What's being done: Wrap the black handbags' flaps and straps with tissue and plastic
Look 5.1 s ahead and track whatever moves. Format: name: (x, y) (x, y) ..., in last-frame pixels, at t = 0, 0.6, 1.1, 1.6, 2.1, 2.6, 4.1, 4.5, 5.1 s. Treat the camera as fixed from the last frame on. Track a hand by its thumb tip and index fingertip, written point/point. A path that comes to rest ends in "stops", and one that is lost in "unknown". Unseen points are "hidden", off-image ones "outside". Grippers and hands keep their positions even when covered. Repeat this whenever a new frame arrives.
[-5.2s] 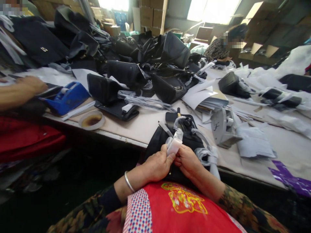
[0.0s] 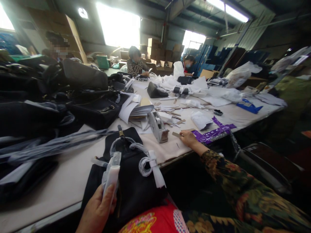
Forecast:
right hand: (181, 137)/(180, 135) (181, 136)/(181, 138) (177, 135)/(172, 132) (177, 134)/(176, 131) (176, 133)/(177, 133) (177, 133)/(176, 131) (187, 140)/(185, 141) (185, 139)/(186, 139) (184, 138)/(187, 138)

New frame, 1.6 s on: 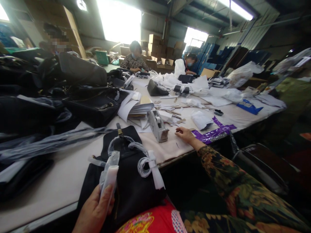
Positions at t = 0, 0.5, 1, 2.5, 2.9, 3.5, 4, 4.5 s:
right hand: (176, 134)/(176, 131) (176, 133)/(177, 133) (177, 133)/(176, 130) (187, 140)/(185, 140) (185, 139)/(186, 139) (184, 138)/(187, 138) (190, 141)/(187, 142) (189, 139)/(187, 141)

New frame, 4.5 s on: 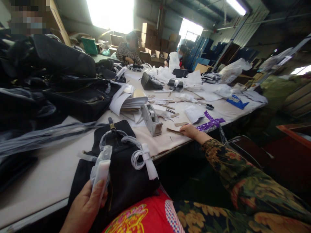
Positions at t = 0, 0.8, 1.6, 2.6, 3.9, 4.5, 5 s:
strap bundle wrapped in tissue and plastic: (102, 169) (93, 177) (96, 175) (88, 185) (84, 191) (82, 197) (81, 198)
brown cardboard strip: (174, 131) (116, 177) (114, 175) (75, 194) (72, 196) (74, 196) (76, 193)
left hand: (105, 180)/(105, 190) (86, 183)/(100, 185) (95, 186)/(101, 193) (89, 196)/(96, 197) (79, 198)/(97, 198) (84, 198)/(100, 199) (77, 196)/(101, 195)
right hand: (181, 132)/(180, 134) (129, 172)/(128, 172) (117, 172)/(115, 171) (93, 195)/(95, 189) (95, 191)/(92, 200) (89, 199)/(93, 201) (90, 195)/(88, 200)

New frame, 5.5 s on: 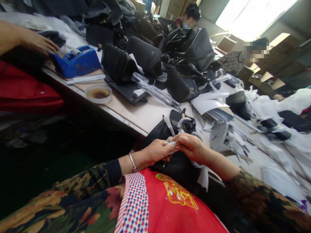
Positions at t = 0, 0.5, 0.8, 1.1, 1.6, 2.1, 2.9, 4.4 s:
strap bundle wrapped in tissue and plastic: (171, 143) (171, 145) (170, 145) (171, 147) (173, 145) (174, 148) (170, 150) (170, 149)
left hand: (180, 146)/(172, 155) (178, 148)/(171, 157) (178, 150)/(171, 157) (180, 152)/(173, 158) (178, 153)/(174, 157) (178, 157)/(173, 158) stops
right hand: (176, 146)/(177, 149) (176, 147)/(175, 147) (176, 150)/(174, 148) (177, 147)/(176, 150) (175, 147)/(174, 141) (175, 152)/(175, 147) (172, 152)/(175, 154) (175, 148)/(175, 153)

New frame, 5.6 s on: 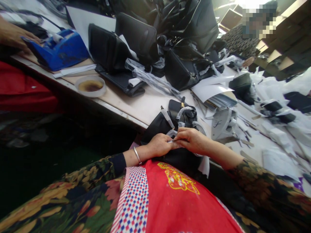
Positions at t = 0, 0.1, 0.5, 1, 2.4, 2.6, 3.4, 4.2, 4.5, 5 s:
piece of clear tape: hidden hidden hidden hidden (239, 132) (231, 131) (235, 140) (178, 140) (178, 141) hidden
left hand: (179, 145)/(172, 150) (179, 145)/(172, 150) (180, 146)/(171, 150) (179, 146)/(172, 149) (180, 140)/(175, 140) (181, 139)/(173, 140) (179, 141)/(177, 140) (176, 144)/(172, 142) (176, 145)/(172, 142) (176, 143)/(174, 138)
right hand: (176, 141)/(175, 144) (176, 142)/(175, 145) (177, 144)/(178, 149) (178, 148)/(180, 151) (247, 130)/(243, 133) (237, 126)/(234, 128) (234, 138)/(233, 141) (176, 139)/(180, 149) (174, 140)/(180, 149) (176, 142)/(181, 148)

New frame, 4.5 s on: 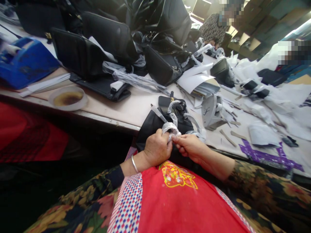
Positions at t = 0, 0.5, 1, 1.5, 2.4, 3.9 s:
black handbag: (168, 133) (168, 133) (168, 133) (168, 133) (168, 133) (196, 135)
strap bundle wrapped in tissue and plastic: (172, 133) (172, 133) (168, 130) (167, 127) (169, 125) hidden
left hand: (171, 141)/(168, 139) (171, 139)/(169, 135) (171, 134)/(170, 135) (165, 129)/(166, 134) (168, 135)/(166, 128) unknown
right hand: (169, 137)/(177, 144) (171, 139)/(177, 143) (171, 133)/(173, 140) (169, 130)/(172, 137) (213, 136)/(210, 134) (268, 156)/(231, 138)

